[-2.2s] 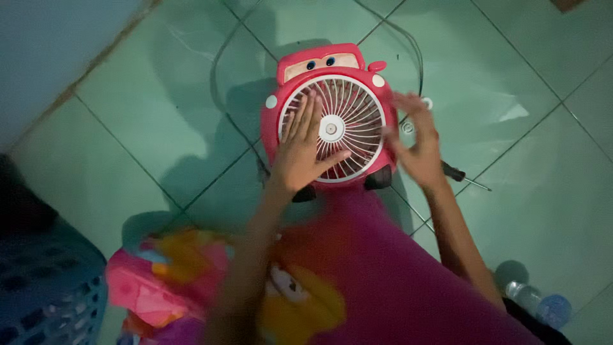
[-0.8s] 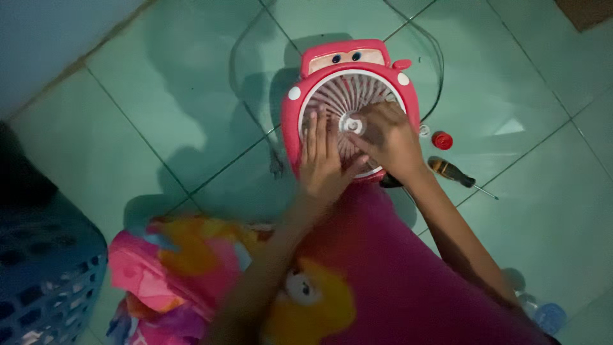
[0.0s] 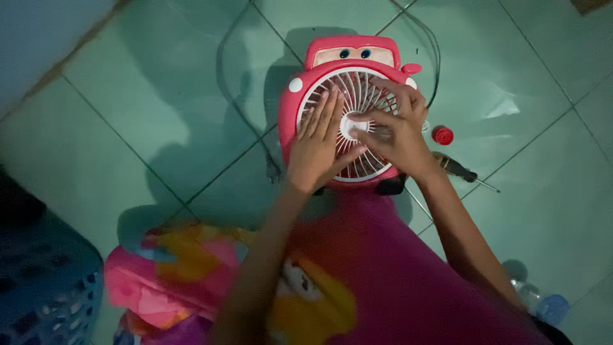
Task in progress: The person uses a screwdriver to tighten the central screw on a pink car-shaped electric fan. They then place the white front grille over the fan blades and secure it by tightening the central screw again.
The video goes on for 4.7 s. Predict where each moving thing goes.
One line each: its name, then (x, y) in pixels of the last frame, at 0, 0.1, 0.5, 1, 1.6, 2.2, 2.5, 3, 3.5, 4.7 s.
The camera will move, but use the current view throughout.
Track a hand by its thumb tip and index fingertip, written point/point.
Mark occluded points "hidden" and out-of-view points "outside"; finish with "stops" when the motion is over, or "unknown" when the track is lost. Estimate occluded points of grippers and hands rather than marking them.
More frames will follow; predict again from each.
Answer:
round white hub cap: (426, 126) (426, 126) (426, 126) hidden hidden (460, 115) (475, 119) (378, 128) (349, 129) (356, 130)
left hand: (367, 149)/(338, 93) (365, 149)/(338, 94) (367, 147)/(337, 95) (358, 147)/(358, 121) (360, 150)/(357, 124) (360, 143)/(355, 123) (357, 141)/(352, 126) (358, 139)/(349, 126) (363, 144)/(343, 109) (353, 140)/(344, 111)
right hand: (353, 139)/(355, 120) (354, 140)/(356, 120) (357, 136)/(361, 118) (460, 122)/(467, 111) (432, 130)/(432, 123) (452, 119)/(455, 113) (472, 111)/(445, 107) (379, 128)/(381, 115) (361, 129)/(361, 115) (359, 140)/(357, 122)

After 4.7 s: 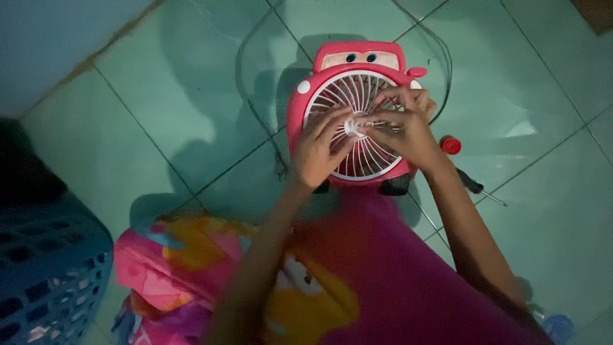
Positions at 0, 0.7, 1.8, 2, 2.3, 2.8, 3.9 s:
red bottle cap: (450, 145) (450, 145) (449, 144) (452, 145) (470, 143) (477, 141) (474, 148)
left hand: (357, 138)/(348, 110) (359, 135)/(355, 121) stops
right hand: (362, 139)/(361, 121) (379, 139)/(387, 104) (439, 157)/(463, 139) (444, 155)/(466, 139) (463, 152)/(474, 137) (467, 148)/(482, 135) (440, 152)/(439, 146)

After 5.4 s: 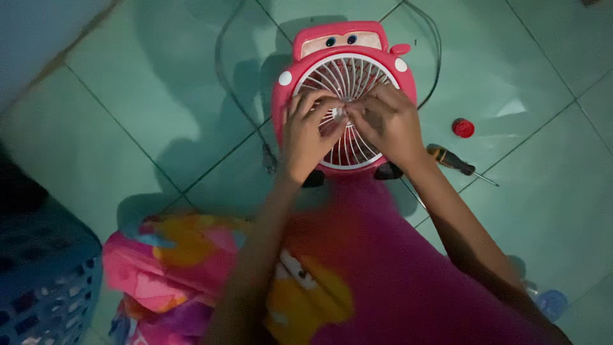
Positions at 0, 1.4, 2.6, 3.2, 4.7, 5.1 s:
black and yellow screwdriver: (458, 164) (531, 110) (398, 69) (405, 60) (368, 69) (370, 68)
right hand: (352, 115)/(354, 106) (512, 109)/(526, 109) (387, 81)/(415, 67) (392, 78)/(407, 46) (371, 94)/(391, 61) (374, 79)/(405, 62)

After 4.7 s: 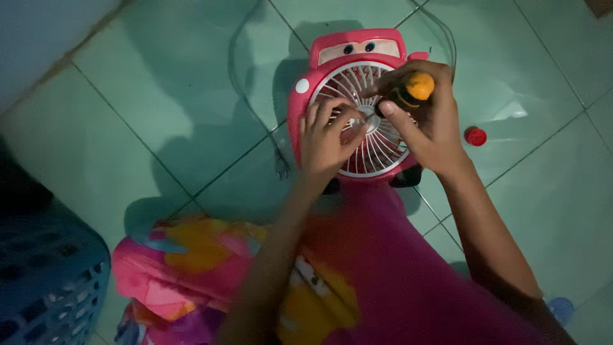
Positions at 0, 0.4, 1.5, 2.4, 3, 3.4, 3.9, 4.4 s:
black and yellow screwdriver: (404, 96) (409, 95) (410, 86) (384, 96) (384, 79) (403, 81) (423, 80) (485, 73)
right hand: (387, 107)/(407, 75) (391, 93)/(422, 76) (410, 95)/(423, 56) (367, 108)/(380, 80) (377, 86)/(378, 59) (404, 85)/(402, 65) (443, 75)/(432, 61) (556, 53)/(512, 56)

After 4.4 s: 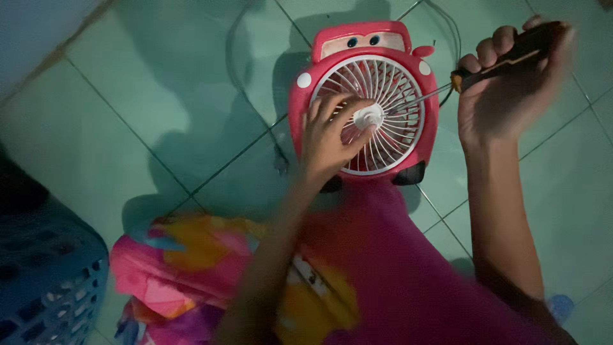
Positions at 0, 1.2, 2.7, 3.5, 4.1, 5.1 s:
black and yellow screwdriver: (498, 63) (496, 93) (458, 112) (455, 125) (449, 116) (436, 127)
small screw: hidden (381, 131) (351, 124) (355, 133) (354, 126) (349, 137)
left hand: (375, 132)/(368, 103) (368, 137)/(370, 126) (343, 129)/(345, 117) (343, 132)/(346, 123) (341, 131)/(345, 122) (346, 135)/(347, 123)
right hand: (576, 42)/(528, 45) (574, 75)/(530, 81) (457, 105)/(449, 100) (462, 121)/(446, 119) (458, 110)/(440, 116) (451, 118)/(425, 120)

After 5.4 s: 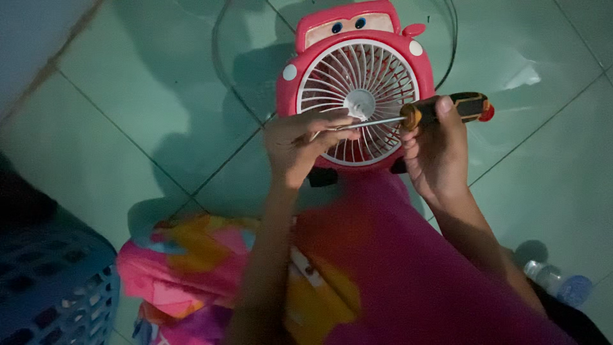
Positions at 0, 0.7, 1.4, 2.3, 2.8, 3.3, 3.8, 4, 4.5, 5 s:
black and yellow screwdriver: (431, 112) (489, 96) (495, 97) (491, 97) (484, 99) (463, 107) (463, 107) (462, 106) (464, 109) (468, 111)
small screw: (337, 128) (410, 85) (417, 83) (407, 87) (400, 90) (375, 107) (378, 109) (380, 111) (385, 117) (376, 119)
left hand: (342, 129)/(345, 119) (370, 118)/(365, 101) (359, 113)/(362, 92) (367, 112)/(356, 94) (374, 120)/(358, 85) (378, 124)/(380, 98) (376, 118)/(375, 101) (375, 119)/(375, 103) (382, 126)/(382, 109) (380, 134)/(379, 103)
right hand: (446, 101)/(416, 112) (520, 83)/(486, 93) (526, 83)/(497, 94) (518, 85)/(490, 94) (506, 92)/(476, 100) (488, 93)/(452, 103) (484, 95)/(445, 104) (480, 97)/(445, 113) (483, 97)/(456, 108) (486, 99)/(462, 107)

